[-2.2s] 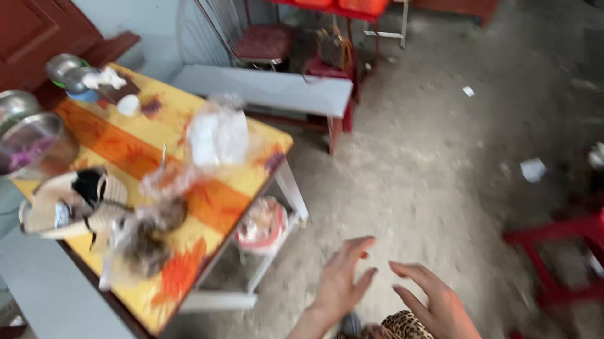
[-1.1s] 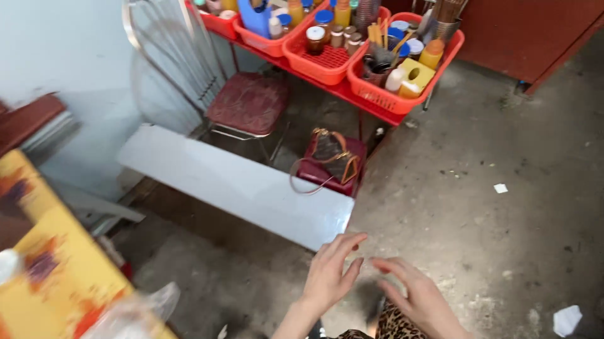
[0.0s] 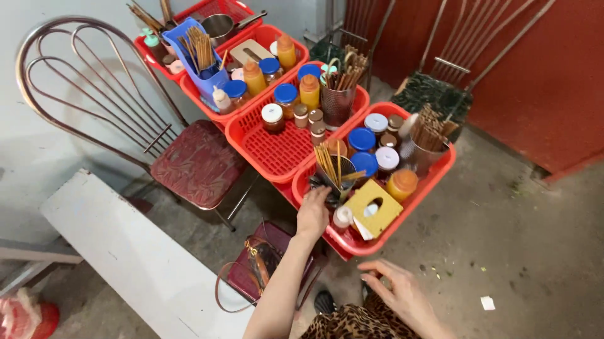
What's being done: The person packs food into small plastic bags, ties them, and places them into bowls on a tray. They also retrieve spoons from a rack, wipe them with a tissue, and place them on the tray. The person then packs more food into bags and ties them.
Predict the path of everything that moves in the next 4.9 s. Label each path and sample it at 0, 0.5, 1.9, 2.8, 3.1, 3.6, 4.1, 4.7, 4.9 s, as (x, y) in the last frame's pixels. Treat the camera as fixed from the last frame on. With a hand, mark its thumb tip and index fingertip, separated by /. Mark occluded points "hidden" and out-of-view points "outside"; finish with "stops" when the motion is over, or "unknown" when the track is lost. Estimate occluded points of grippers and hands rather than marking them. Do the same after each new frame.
metal soup spoon: hidden hidden (326, 258) (312, 238) (316, 238) (318, 237) (324, 293) outside outside
left hand: (318, 208)/(328, 188) (300, 195)/(303, 178) (297, 240)/(303, 232) (285, 222)/(295, 212) (290, 223)/(298, 214) (290, 220)/(300, 208) (281, 271)/(323, 286) outside outside
right hand: (365, 276)/(358, 271) (337, 197)/(329, 172) (341, 205)/(325, 197) (325, 156)/(320, 159) (321, 181)/(313, 184) (340, 171)/(324, 177) (303, 267)/(289, 268) outside outside

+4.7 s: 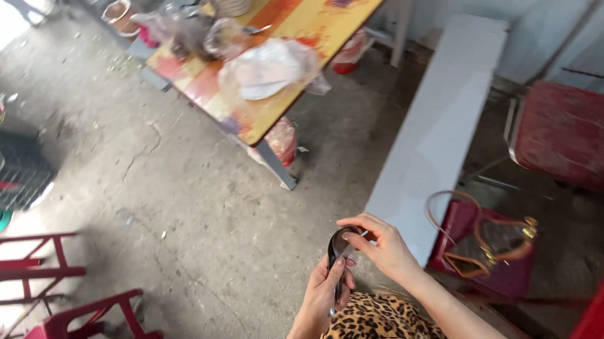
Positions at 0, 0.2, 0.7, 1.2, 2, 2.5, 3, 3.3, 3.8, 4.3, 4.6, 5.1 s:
metal soup spoon: (338, 259) (311, 240) (305, 126) (343, 30) outside outside outside outside outside outside outside outside
left hand: (341, 256)/(355, 262) (306, 238)/(327, 245) (308, 128)/(307, 135) (343, 32)/(339, 40) outside outside outside outside outside outside outside outside
right hand: (348, 233)/(338, 224) (320, 213)/(311, 202) (322, 119)/(315, 109) (352, 24)/(353, 20) outside outside outside outside outside outside outside outside

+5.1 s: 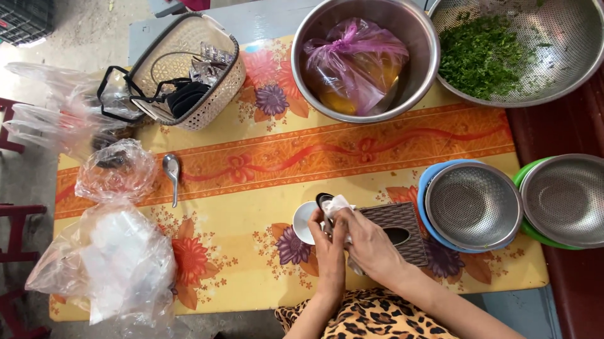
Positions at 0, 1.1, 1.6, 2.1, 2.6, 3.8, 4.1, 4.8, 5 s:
metal soup spoon: (328, 215) (308, 216) (311, 231) (319, 238) (321, 241) outside outside outside outside
white tissue: (339, 209) (339, 232) (394, 243) (379, 249) (376, 245) hidden hidden hidden hidden
left hand: (333, 217)/(326, 206) (309, 204)/(313, 196) (293, 215)/(304, 209) (302, 219)/(311, 214) (307, 219)/(317, 214) outside outside outside outside
right hand: (352, 240)/(338, 220) (356, 231)/(339, 208) (385, 236)/(388, 227) (380, 245)/(381, 232) (386, 243)/(382, 238) outside outside outside outside

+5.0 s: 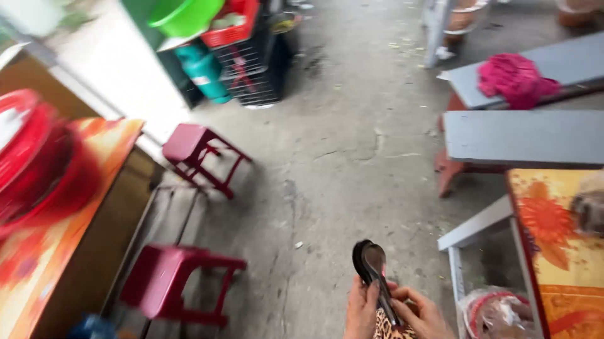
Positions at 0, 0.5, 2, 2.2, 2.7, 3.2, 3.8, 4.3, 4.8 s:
metal soup spoon: (374, 272) (366, 130) outside outside outside outside outside outside outside
metal soup spoon: hidden (389, 125) outside outside outside outside stops
left hand: (376, 283)/(380, 279) (373, 137)/(373, 139) outside outside outside outside outside outside outside
right hand: (394, 302)/(390, 304) (399, 133)/(394, 136) outside outside outside outside outside outside outside

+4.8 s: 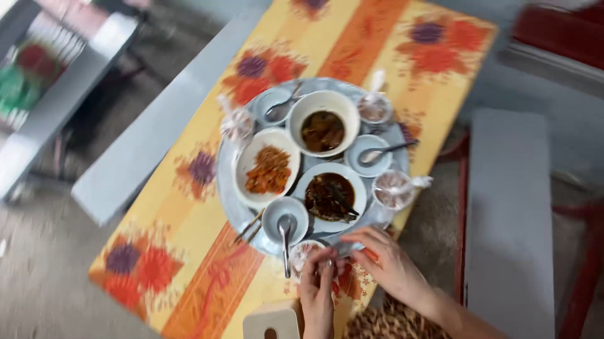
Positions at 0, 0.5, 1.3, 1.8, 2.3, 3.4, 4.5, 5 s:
left hand: (327, 258)/(330, 247) outside outside outside outside outside unknown
right hand: (353, 249)/(340, 236) outside outside outside unknown

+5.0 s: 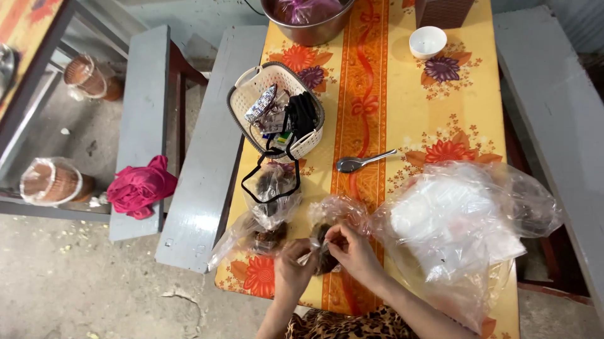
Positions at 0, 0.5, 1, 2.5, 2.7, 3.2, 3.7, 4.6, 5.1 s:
small plastic bag of dark food: (324, 248) (316, 240) (319, 240) (299, 254) hidden hidden hidden hidden hidden
clear plastic bag with orange food residue: (342, 216) (342, 216) (342, 216) (353, 241) (268, 281) outside outside outside outside
left hand: (317, 251)/(316, 246) (315, 253)/(320, 247) (314, 249)/(314, 246) (289, 268)/(279, 264) (231, 294)/(239, 283) outside outside outside outside
right hand: (328, 248)/(329, 243) (326, 242)/(323, 229) (322, 251)/(324, 228) (387, 232)/(383, 204) (295, 266)/(292, 229) outside outside outside outside

